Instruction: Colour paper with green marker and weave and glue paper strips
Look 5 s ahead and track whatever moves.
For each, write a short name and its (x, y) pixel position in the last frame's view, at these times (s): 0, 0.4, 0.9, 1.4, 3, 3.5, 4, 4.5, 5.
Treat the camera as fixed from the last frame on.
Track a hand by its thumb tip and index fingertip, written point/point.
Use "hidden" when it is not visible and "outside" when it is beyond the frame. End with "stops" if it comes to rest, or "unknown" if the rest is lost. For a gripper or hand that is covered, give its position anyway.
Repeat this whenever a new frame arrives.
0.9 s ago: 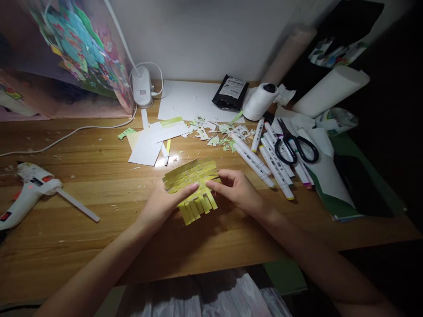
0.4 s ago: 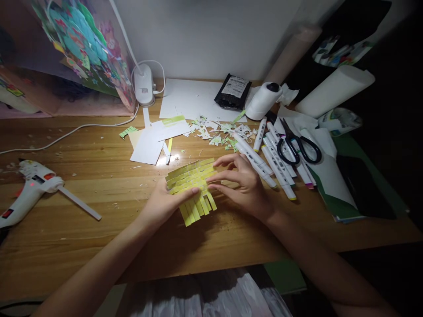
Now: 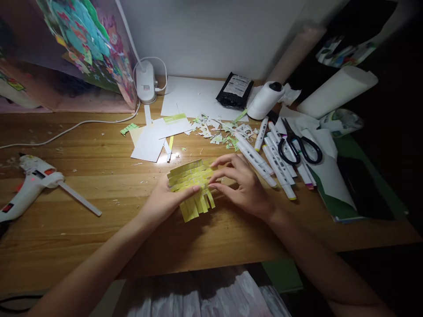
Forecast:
woven yellow and white paper mat: (194, 188) (195, 188) (199, 193) (221, 180) (195, 180) (188, 170) (185, 166) (185, 166) (189, 163)
white hot glue gun: (36, 180) (36, 180) (36, 180) (36, 180) (42, 181) (67, 173) (98, 165) (226, 173) (243, 176)
left hand: (203, 185)/(199, 171) (205, 188)/(202, 174) (201, 181)/(199, 184) (157, 155)/(179, 179) (25, 212)/(10, 213) unknown
right hand: (212, 183)/(211, 183) (214, 184)/(213, 185) (206, 192)/(201, 180) (246, 187)/(239, 191) (223, 230)/(212, 228) (205, 177)/(195, 175) (221, 174)/(236, 155) (211, 181)/(203, 171) (231, 184)/(222, 180)

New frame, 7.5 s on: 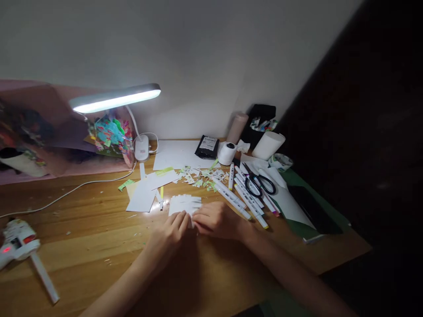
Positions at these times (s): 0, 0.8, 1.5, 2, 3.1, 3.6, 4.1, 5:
woven yellow and white paper mat: (184, 208) (185, 218) (179, 222) (179, 223) (179, 224) (179, 227) (178, 226) (175, 225)
left hand: (181, 225)/(189, 217) (183, 244)/(193, 230) (190, 249)/(194, 230) stops
right hand: (198, 221)/(196, 225) (230, 171)/(229, 174) (185, 217)/(184, 218) (184, 216)/(185, 219) (185, 215)/(186, 219) (175, 218)/(176, 214) (176, 202)/(176, 205) (181, 221)/(184, 225)

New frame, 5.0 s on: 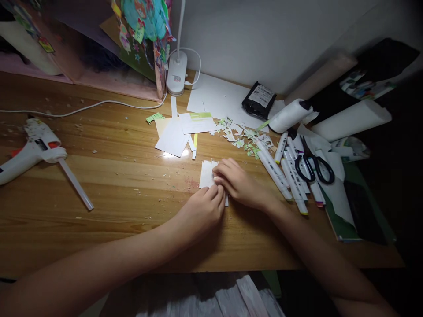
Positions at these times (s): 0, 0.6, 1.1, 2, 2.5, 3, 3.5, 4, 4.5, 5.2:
woven yellow and white paper mat: (210, 179) (227, 183) (227, 177) (227, 177) (227, 177) (227, 177) (225, 179) (224, 180) (216, 180) (221, 180)
small white paper wad: hidden (221, 181) (230, 184) hidden hidden (225, 209) (225, 216) hidden hidden hidden
left hand: (221, 205)/(227, 190) (224, 187)/(221, 175) (229, 197)/(230, 199) (243, 211)/(248, 229) (257, 232)/(267, 244) (215, 171)/(218, 173) (210, 189)/(214, 190) (213, 196)/(222, 192) (207, 200)/(219, 191) (216, 195)/(222, 189)
right hand: (216, 177)/(219, 182) (239, 171)/(238, 172) (231, 186)/(226, 174) (263, 182)/(253, 192) (209, 225)/(201, 211) (232, 195)/(231, 205) (224, 225)/(222, 223) (234, 171)/(232, 171) (221, 176)/(223, 182) (230, 167)/(239, 160)

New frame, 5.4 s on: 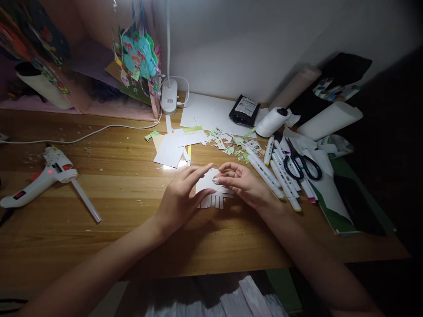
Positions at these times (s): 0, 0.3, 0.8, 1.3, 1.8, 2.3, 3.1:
left hand: (214, 190)/(215, 170) (211, 188)/(214, 180) (210, 186)/(212, 187) (214, 178)/(216, 190) (188, 162)/(191, 164) (199, 175)/(202, 174) (197, 181)/(198, 177)
right hand: (217, 180)/(221, 171) (212, 184)/(215, 178) (209, 192)/(209, 180) (216, 183)/(211, 183) (250, 150)/(247, 147) (241, 142)/(235, 133) (213, 180)/(212, 164)

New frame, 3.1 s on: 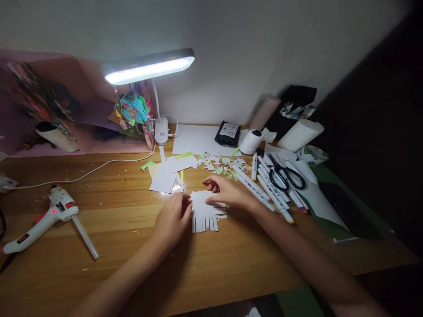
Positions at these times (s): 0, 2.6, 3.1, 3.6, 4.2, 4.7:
woven yellow and white paper mat: (207, 209) (211, 200) stops
white hot glue gun: (57, 210) hidden (252, 213) (257, 212) (248, 222) (237, 215)
right hand: (206, 202)/(204, 186) (229, 211)/(223, 205) (244, 225)/(231, 218) (250, 224)/(236, 218) (243, 235)/(239, 247) (233, 226)/(232, 240)

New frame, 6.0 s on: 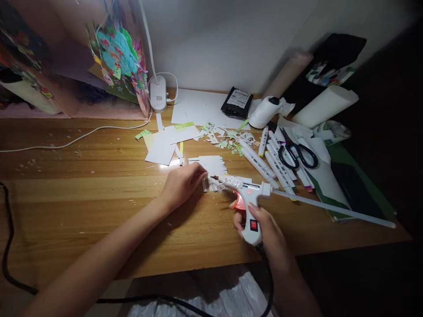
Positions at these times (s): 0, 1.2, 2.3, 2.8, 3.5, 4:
white hot glue gun: (249, 193) (271, 196) (245, 194) (245, 195) (275, 199) (280, 199)
left hand: (205, 175)/(204, 175) (211, 170)/(210, 173) (211, 163)/(211, 167) (212, 168)/(211, 170) (218, 182)/(214, 184) (216, 179)/(213, 186)
right hand: (246, 201)/(232, 209) (266, 206)/(246, 207) (240, 200)/(235, 212) (240, 203)/(235, 217) (267, 208)/(249, 206) (276, 209)/(252, 205)

